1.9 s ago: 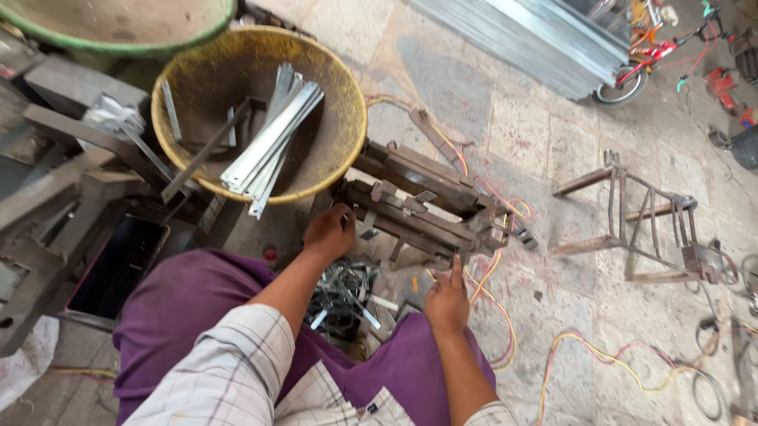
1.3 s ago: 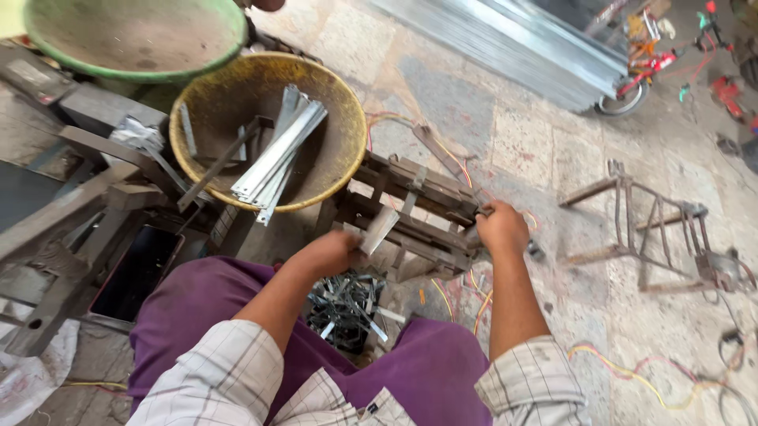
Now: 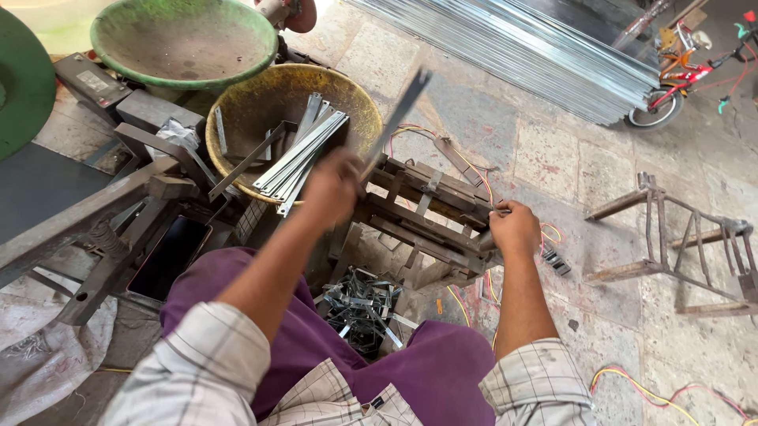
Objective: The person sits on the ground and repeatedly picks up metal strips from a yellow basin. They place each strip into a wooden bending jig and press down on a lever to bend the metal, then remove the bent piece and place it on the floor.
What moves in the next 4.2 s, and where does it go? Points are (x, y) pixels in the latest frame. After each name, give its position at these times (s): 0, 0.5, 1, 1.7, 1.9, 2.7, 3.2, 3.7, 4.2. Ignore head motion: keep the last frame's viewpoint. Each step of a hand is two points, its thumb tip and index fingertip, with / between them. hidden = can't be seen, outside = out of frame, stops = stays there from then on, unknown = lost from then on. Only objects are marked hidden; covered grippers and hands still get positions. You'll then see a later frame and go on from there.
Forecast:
bending jig lever: (499, 214) (501, 214) (499, 214) (493, 217) (494, 217) (482, 248) (495, 212) stops
silver metal strip: (386, 135) (370, 272) (370, 264) (382, 237) (382, 236) (383, 228) (392, 223) (368, 241) (374, 251)
left hand: (349, 178)/(359, 174) (356, 285)/(360, 284) (361, 269)/(363, 264) (371, 250)/(377, 236) (370, 249)/(376, 235) (367, 239)/(382, 220) (376, 238)/(376, 236) (369, 266)/(364, 251) (370, 275)/(371, 274)
right hand: (493, 214)/(498, 208) (495, 215)/(501, 209) (492, 213)/(499, 208) (490, 216)/(494, 212) (489, 217)/(495, 212) (479, 255)/(484, 248) (495, 212)/(497, 207) stops

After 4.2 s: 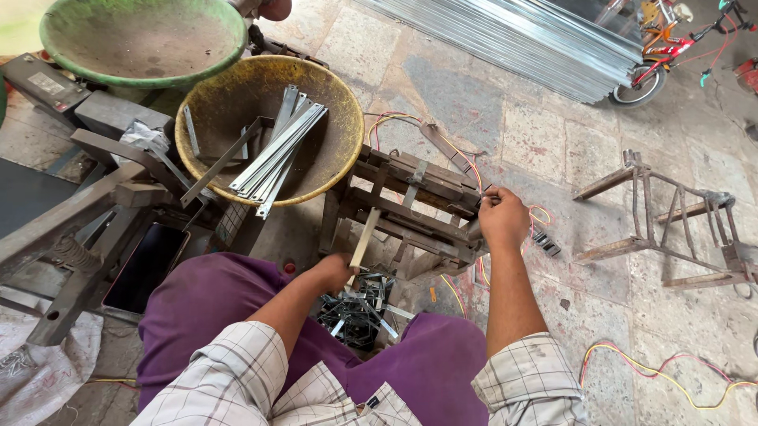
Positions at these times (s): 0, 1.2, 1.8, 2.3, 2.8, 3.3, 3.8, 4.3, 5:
bending jig lever: (488, 201) (473, 228) (480, 211) (480, 202) (485, 199) stops
silver metal strip: (362, 246) (375, 212) (382, 202) (357, 271) hidden hidden hidden hidden hidden
silver metal strip: hidden hidden hidden hidden hidden (280, 121) (365, 236) (356, 269) (372, 229)
left hand: (360, 271)/(360, 270) (369, 232)/(368, 243) (370, 234)/(374, 217) (354, 277)/(353, 266) (289, 154)/(273, 144) (276, 145)/(280, 146) (356, 263)/(359, 254) (350, 284)/(355, 282) (367, 242)/(365, 231)
right hand: (485, 199)/(488, 195) (467, 231)/(470, 229) (476, 209)/(480, 203) (473, 201)/(480, 194) (479, 200)/(484, 193) stops

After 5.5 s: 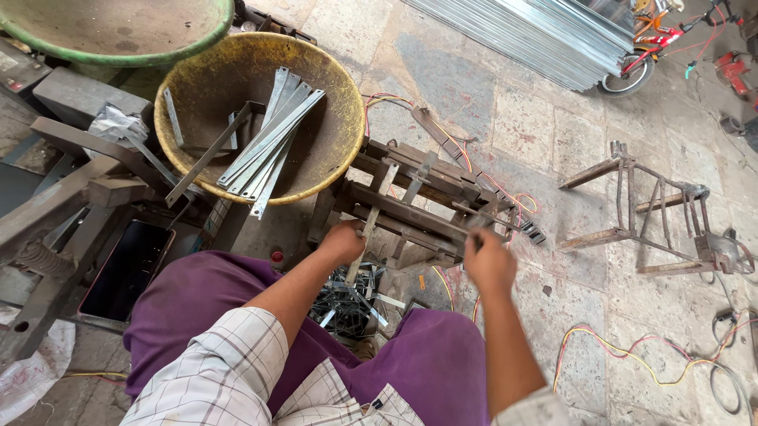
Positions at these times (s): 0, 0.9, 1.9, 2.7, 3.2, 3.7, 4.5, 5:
bending jig lever: (477, 235) (494, 198) (491, 187) (497, 200) (494, 202) (476, 235) (488, 200) (490, 201)
silver metal strip: (370, 224) (375, 217) (377, 213) (380, 207) (378, 205) (376, 204) (389, 203) (356, 288)
left hand: (365, 238)/(363, 226) (372, 235)/(373, 226) (364, 234)/(365, 226) (371, 223)/(371, 224) (369, 221)/(368, 224) (367, 219)/(367, 227) (375, 227)/(376, 221) (360, 268)/(366, 246)
right hand: (469, 242)/(472, 235) (496, 198)/(496, 192) (488, 191)/(489, 185) (494, 197)/(496, 193) (491, 199)/(494, 195) (473, 237)/(474, 234) (484, 202)/(485, 192) (485, 204)/(489, 193)

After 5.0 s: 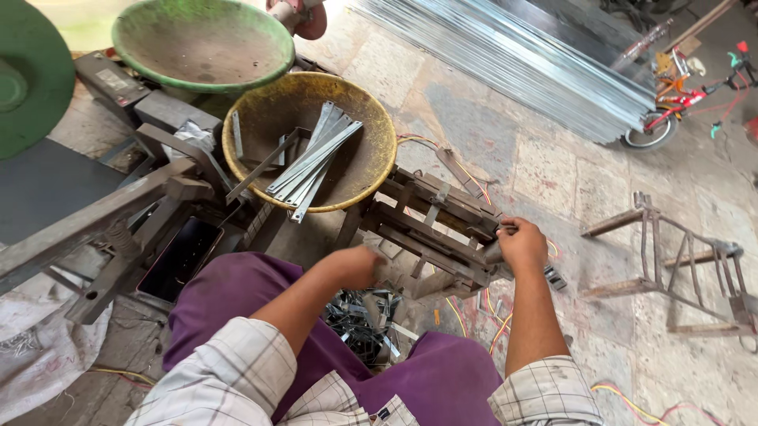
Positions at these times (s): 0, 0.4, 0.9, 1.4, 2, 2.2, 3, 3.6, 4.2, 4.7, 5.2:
bending jig lever: (505, 230) (505, 228) (506, 228) (510, 226) (511, 229) (507, 227) (480, 280) (513, 222) (515, 228) (516, 231) (512, 225)
silver metal strip: hidden hidden (324, 137) (378, 271) (391, 245) (392, 241) (391, 253) (403, 238) (391, 223) (395, 257) (393, 248)
left hand: (380, 283)/(387, 264) (332, 178)/(312, 161) (329, 161)/(321, 158) (373, 283)/(373, 279) (388, 249)/(387, 243) (387, 248)/(386, 243) (384, 244)/(390, 235) (399, 255)/(402, 243) (388, 251)/(389, 238) (383, 279)/(386, 287) (389, 260)/(389, 269)
right hand: (500, 233)/(503, 223) (500, 229)/(503, 222) (501, 228)/(503, 221) (506, 229)/(508, 222) (505, 229)/(508, 223) (503, 229)/(506, 223) (459, 308)/(454, 300) (513, 225)/(513, 222) stops

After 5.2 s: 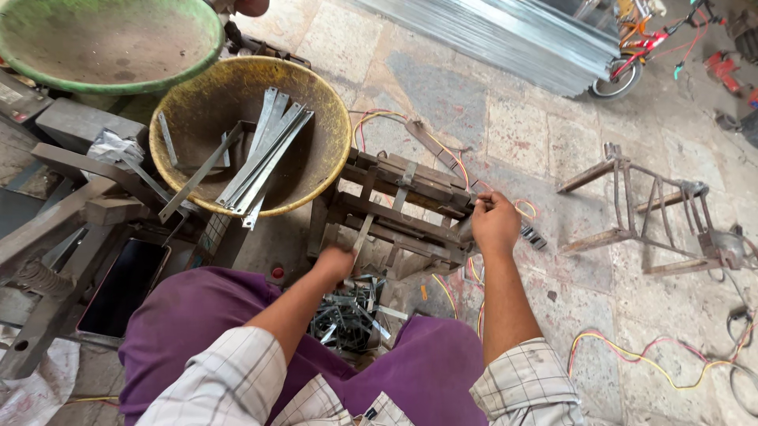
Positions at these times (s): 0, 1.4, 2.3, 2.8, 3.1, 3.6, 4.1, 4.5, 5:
bending jig lever: (482, 204) (456, 257) (476, 210) (476, 208) (477, 207) (480, 206) (479, 204) (478, 206) (458, 256)
silver metal strip: (361, 238) (362, 228) (363, 271) hidden hidden hidden hidden hidden hidden
silver metal strip: hidden hidden hidden hidden (259, 139) (361, 243) (350, 261) (362, 233) (361, 242)
left hand: (358, 252)/(359, 260) (348, 222)/(347, 235) (355, 286)/(353, 276) (327, 186)/(321, 182) (272, 171)/(274, 172) (351, 263)/(355, 254) (351, 257)/(349, 252) (357, 243)/(353, 228) (357, 238)/(355, 233)
right hand: (479, 203)/(481, 200) (444, 284)/(440, 277) (471, 212)/(473, 203) (471, 210)/(474, 203) (472, 208)/(475, 201) (475, 208)/(478, 201) (475, 205)/(477, 199) (473, 205)/(476, 200) (449, 272)/(450, 262)

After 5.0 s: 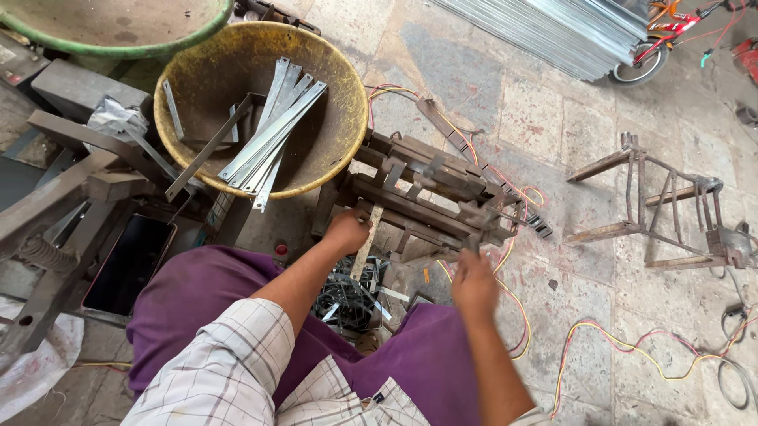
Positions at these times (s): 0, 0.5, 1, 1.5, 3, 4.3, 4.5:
bending jig lever: (471, 247) (486, 233) (497, 194) (501, 197) (470, 245) (497, 199) (498, 196)
silver metal strip: (372, 228) (379, 219) (397, 230) (373, 236) (379, 204) (369, 295) hidden
left hand: (368, 224)/(366, 218) (365, 237)/(382, 214) (376, 246)/(371, 227) (362, 256)/(359, 255) (370, 212)/(366, 222) (379, 264)/(389, 239) (355, 170)/(355, 164)
right hand: (462, 263)/(463, 253) (482, 236)/(482, 233) (499, 197)/(500, 191) (501, 197)/(502, 189) (466, 250)/(468, 244) (490, 200)/(495, 192) (490, 198)/(495, 190)

